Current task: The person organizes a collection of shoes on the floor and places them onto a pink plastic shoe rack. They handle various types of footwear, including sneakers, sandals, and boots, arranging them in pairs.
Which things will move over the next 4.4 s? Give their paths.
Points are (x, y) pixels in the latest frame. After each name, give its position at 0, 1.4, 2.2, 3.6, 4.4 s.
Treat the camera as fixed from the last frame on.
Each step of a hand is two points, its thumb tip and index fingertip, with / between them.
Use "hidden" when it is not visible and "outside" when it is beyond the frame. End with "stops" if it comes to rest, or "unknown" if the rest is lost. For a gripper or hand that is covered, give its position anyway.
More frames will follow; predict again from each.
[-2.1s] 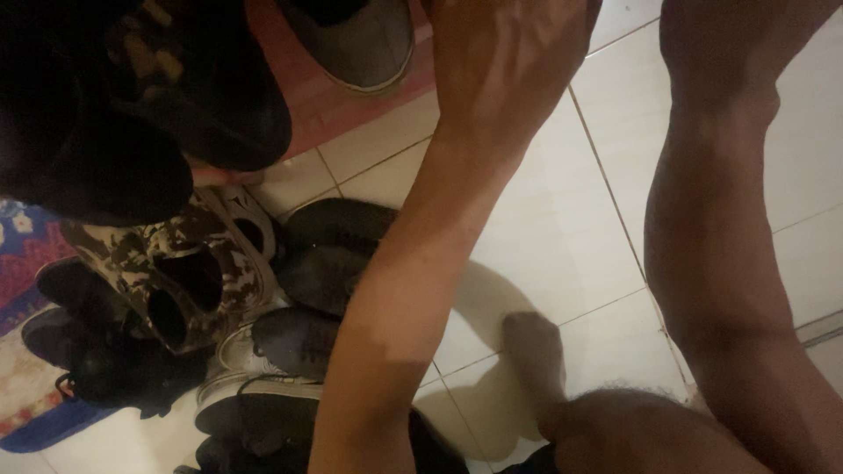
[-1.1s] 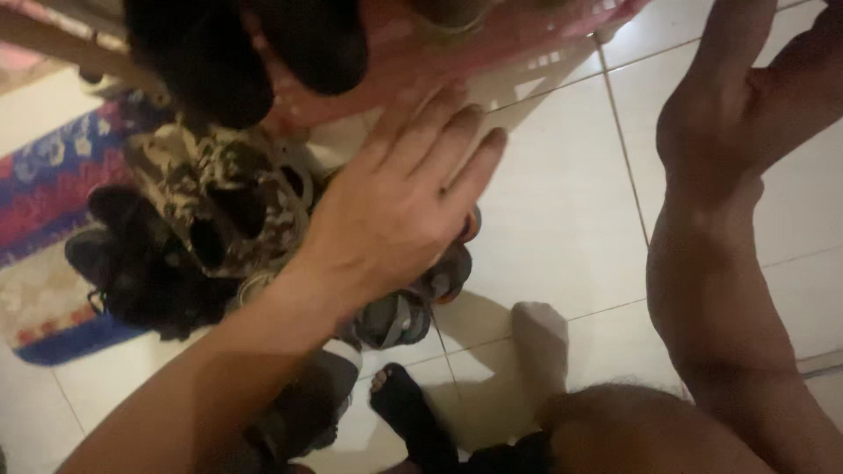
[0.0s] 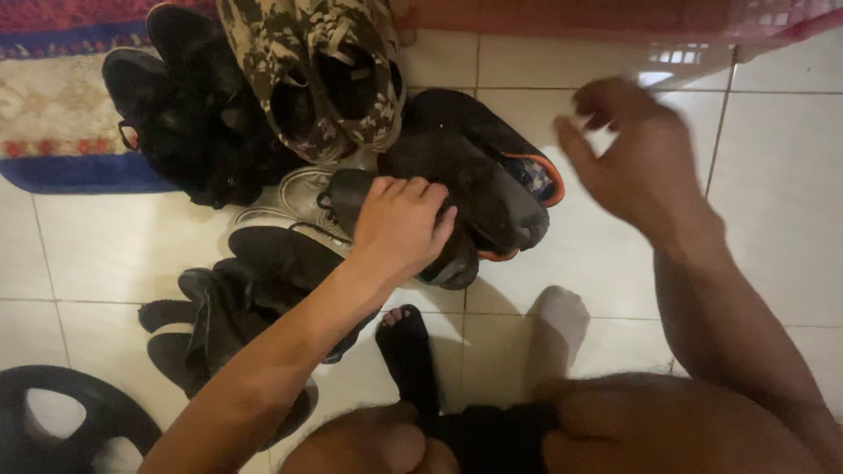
dark grey lace-up shoe: (399, 226) (401, 219) (418, 243) (480, 159) (492, 115)
left hand: (451, 212)/(441, 198) (413, 263)/(402, 265) (409, 271)/(394, 282) (459, 193)/(439, 205) (461, 154)/(439, 147)
right hand: (564, 124)/(583, 105) (453, 293)/(448, 260) (467, 330)/(469, 309) (524, 201)/(521, 210) (532, 137)/(527, 144)

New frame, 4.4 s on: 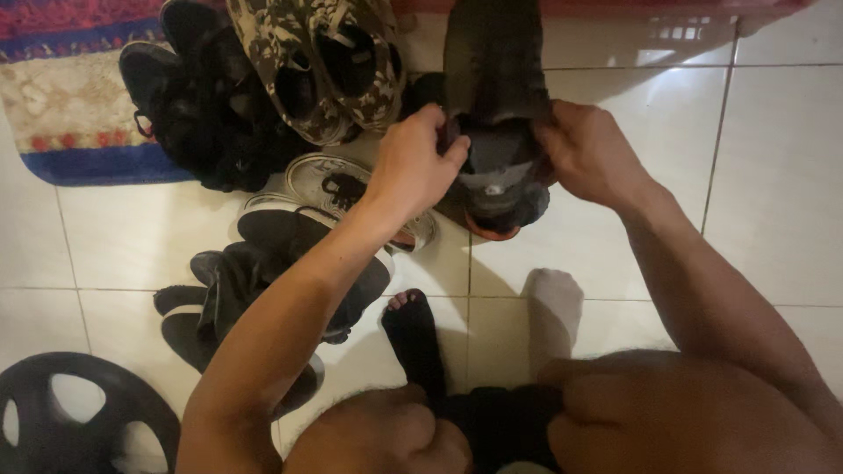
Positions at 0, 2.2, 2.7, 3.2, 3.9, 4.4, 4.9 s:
dark grey lace-up shoe: (495, 103) (456, 11) (459, 10) (461, 8) outside outside outside
dark grey lace-up shoe: (480, 170) (480, 170) (480, 170) (480, 170) (480, 170) (497, 180) (483, 166)
left hand: (465, 141)/(442, 134) (420, 15)/(420, 16) (423, 19)/(423, 19) (437, 5)/(431, 3) (446, 36)/outside (466, 140)/(446, 118) (481, 175)/(464, 157)

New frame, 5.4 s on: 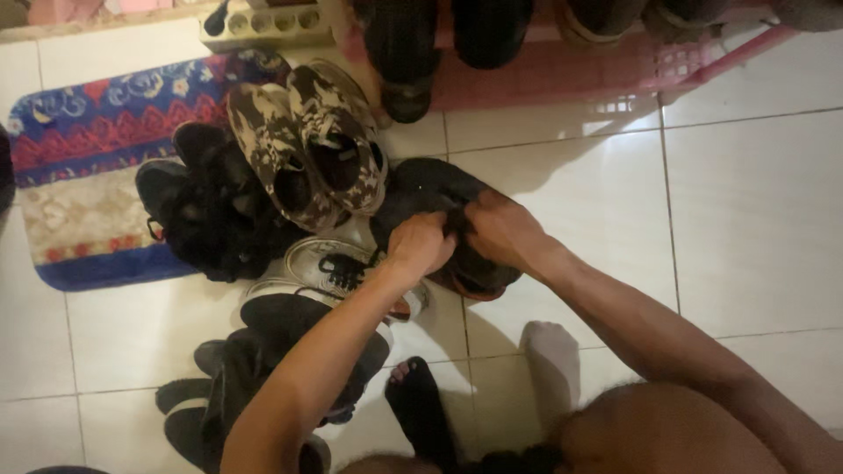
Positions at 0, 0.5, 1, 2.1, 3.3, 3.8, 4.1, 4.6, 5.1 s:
dark grey lace-up shoe: (452, 237) (456, 239) (460, 241) (474, 195) (488, 142) (483, 128) (478, 131) (472, 131) (472, 123)
left hand: (453, 234)/(444, 223) (457, 234)/(443, 215) (456, 225)/(444, 220) (464, 243)/(450, 222) (462, 183)/(459, 159) (459, 152)/(454, 135) (458, 144)/(452, 130) (460, 131)/(445, 112) (463, 121)/(449, 106)
right hand: (474, 233)/(473, 219) (476, 235)/(480, 216) (495, 229)/(486, 222) (520, 203)/(516, 202) (529, 154)/(522, 152) (517, 125)/(513, 133) (508, 120)/(507, 122) (484, 124)/(495, 102) (465, 157)/(483, 104)

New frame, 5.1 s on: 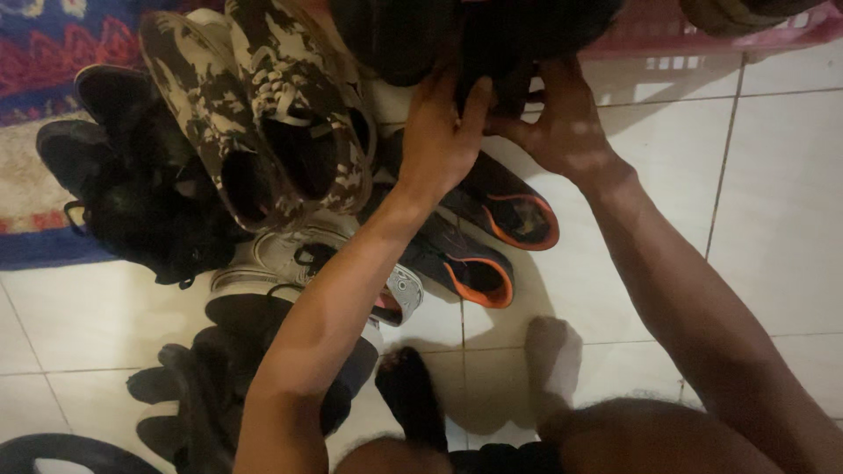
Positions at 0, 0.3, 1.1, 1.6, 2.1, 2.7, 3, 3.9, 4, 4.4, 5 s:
dark grey lace-up shoe: (498, 76) (498, 78) (498, 74) (497, 64) (494, 59) (490, 55) (492, 57) (480, 48) stops
left hand: (485, 79)/(465, 45) (494, 80)/(467, 43) (480, 116)/(469, 90) (481, 106)/(468, 71) (487, 96)/(465, 60) (456, 124)/(434, 98) (446, 111)/(421, 88) (467, 190)/(443, 151) (469, 212)/(445, 171) (464, 265)/(439, 215) (338, 305)/(310, 259)
right hand: (481, 124)/(517, 44) (492, 100)/(510, 59) (490, 120)/(520, 34) (494, 96)/(519, 41) (493, 87)/(511, 47) (496, 95)/(523, 33) (498, 90)/(524, 32) (498, 131)/(534, 58) (496, 149)/(520, 79) (468, 199)/(473, 140) (438, 228)/(430, 180)

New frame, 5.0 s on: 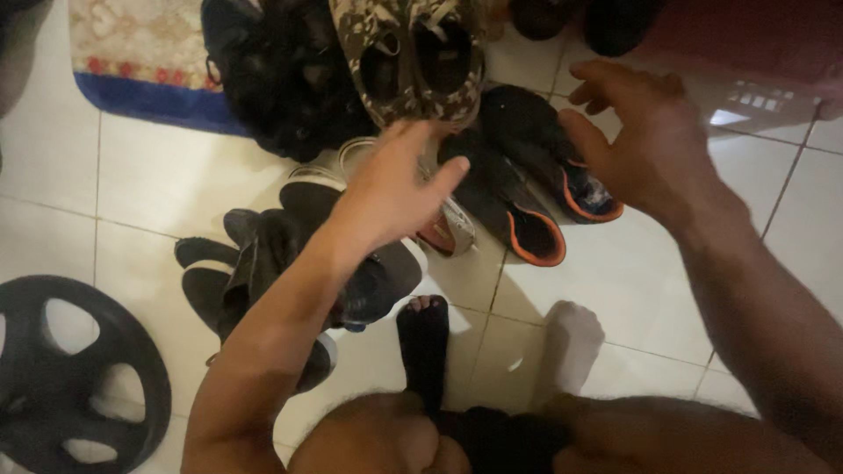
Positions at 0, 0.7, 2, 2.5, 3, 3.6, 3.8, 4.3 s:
black leather shoe with red insole: (263, 263) (263, 263) (247, 275) (248, 271) (241, 274) (249, 191) (263, 164) (309, 148)
left hand: (460, 165)/(439, 130) (262, 226)/(244, 189) (236, 341)/(232, 339) (238, 327)/(227, 324) (231, 327)/(220, 323) (318, 312)/(286, 300) (318, 305)/(290, 294) (272, 343)/(207, 340)
right hand: (566, 120)/(578, 74) (509, 167)/(497, 123) (249, 302)/(270, 269) (256, 299)/(279, 262) (257, 272)/(277, 260) (269, 187)/(259, 155) (292, 161)/(277, 130) (353, 156)/(331, 123)

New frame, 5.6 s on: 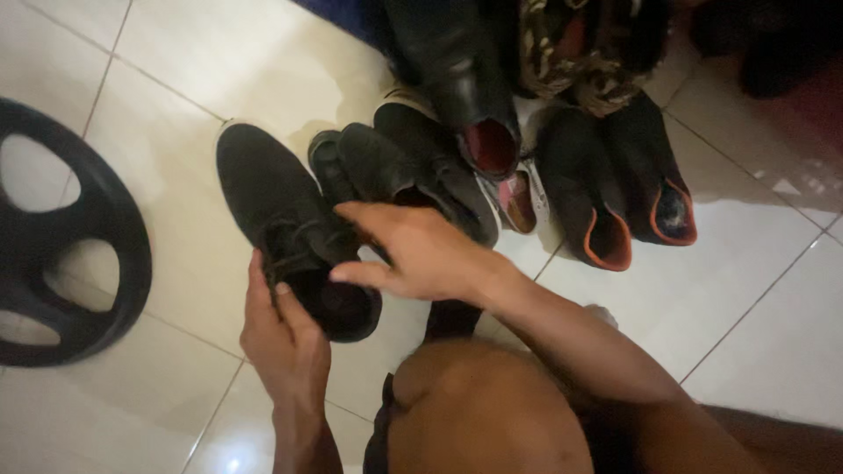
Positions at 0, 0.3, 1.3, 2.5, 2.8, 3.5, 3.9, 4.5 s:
black sneaker with white sole: (295, 230) (297, 218) (575, 84) outside outside hidden outside outside
left hand: (280, 289)/(257, 250) (287, 280)/(256, 237) (545, 196)/(526, 87) outside outside unknown
right hand: (337, 276)/(340, 204) (339, 277)/(340, 194) (622, 162)/(657, 99) unknown

